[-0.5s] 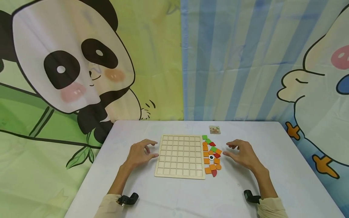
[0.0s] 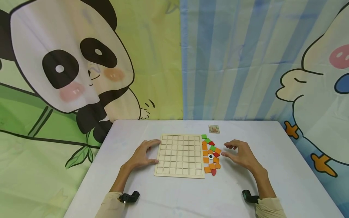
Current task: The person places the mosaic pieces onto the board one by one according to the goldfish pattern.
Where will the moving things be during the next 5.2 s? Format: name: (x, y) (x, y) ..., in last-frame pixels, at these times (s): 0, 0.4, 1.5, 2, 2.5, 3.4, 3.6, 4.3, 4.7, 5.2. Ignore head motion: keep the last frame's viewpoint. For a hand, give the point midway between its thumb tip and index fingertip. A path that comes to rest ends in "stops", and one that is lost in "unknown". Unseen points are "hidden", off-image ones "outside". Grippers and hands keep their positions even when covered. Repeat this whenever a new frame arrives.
orange hexagonal mosaic piece: (218, 167) (218, 167) (218, 167) (218, 166) (218, 166) (219, 163) (218, 162) (214, 160) (210, 159) (208, 158)
right hand: (222, 151) (222, 151) (219, 162) (217, 167) (216, 168) (217, 165) (216, 165) (211, 162) (209, 161) (206, 160)

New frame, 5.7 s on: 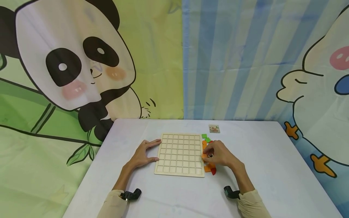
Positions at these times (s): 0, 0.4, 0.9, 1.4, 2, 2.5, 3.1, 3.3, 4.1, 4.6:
orange hexagonal mosaic piece: (204, 156) (198, 156) (193, 156) (190, 156) (185, 156) (183, 156) (179, 156) (176, 156) (170, 156) (167, 156)
right hand: (202, 158) (195, 158) (191, 158) (187, 158) (183, 157) (180, 157) (177, 157) (174, 157) (168, 157) (164, 157)

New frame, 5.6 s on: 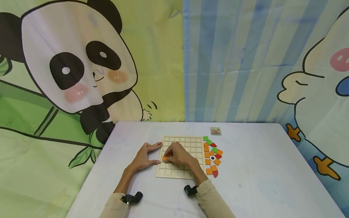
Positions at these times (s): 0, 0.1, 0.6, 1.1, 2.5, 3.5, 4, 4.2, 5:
right hand: (162, 160) (162, 160) (161, 160) (161, 160) (192, 146) (206, 144) (206, 145) stops

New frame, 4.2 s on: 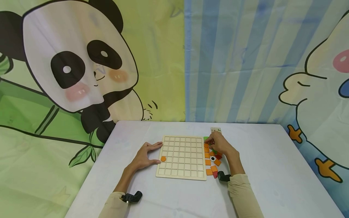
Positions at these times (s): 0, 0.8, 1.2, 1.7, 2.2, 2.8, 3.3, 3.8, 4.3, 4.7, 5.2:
orange hexagonal mosaic piece: (206, 145) (208, 147) (207, 146) (206, 147) (200, 147) (196, 148) (192, 148) (186, 149) (184, 149) (182, 149) (179, 149)
right hand: (207, 145) (206, 147) (207, 147) (205, 147) (199, 148) (194, 149) (190, 150) (185, 151) (183, 151) (181, 151) (178, 151)

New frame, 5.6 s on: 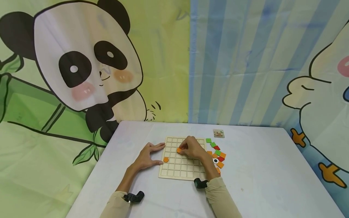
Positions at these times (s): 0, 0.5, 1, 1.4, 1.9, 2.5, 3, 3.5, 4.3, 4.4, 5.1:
orange hexagonal mosaic piece: (179, 150) (176, 150) (172, 149) (170, 149) stops
right hand: (177, 152) (173, 150) (170, 150) (168, 149) (167, 149) (166, 149) (169, 149) (177, 148) (190, 149) (191, 149) (195, 149)

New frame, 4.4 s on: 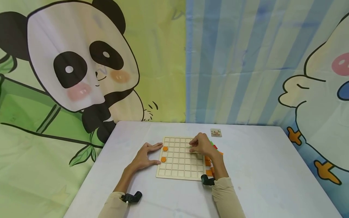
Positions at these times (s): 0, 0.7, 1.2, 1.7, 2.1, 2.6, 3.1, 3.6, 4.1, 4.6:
right hand: (188, 148) (192, 149) (196, 149) (199, 149) (202, 151) (206, 152) (210, 153) stops

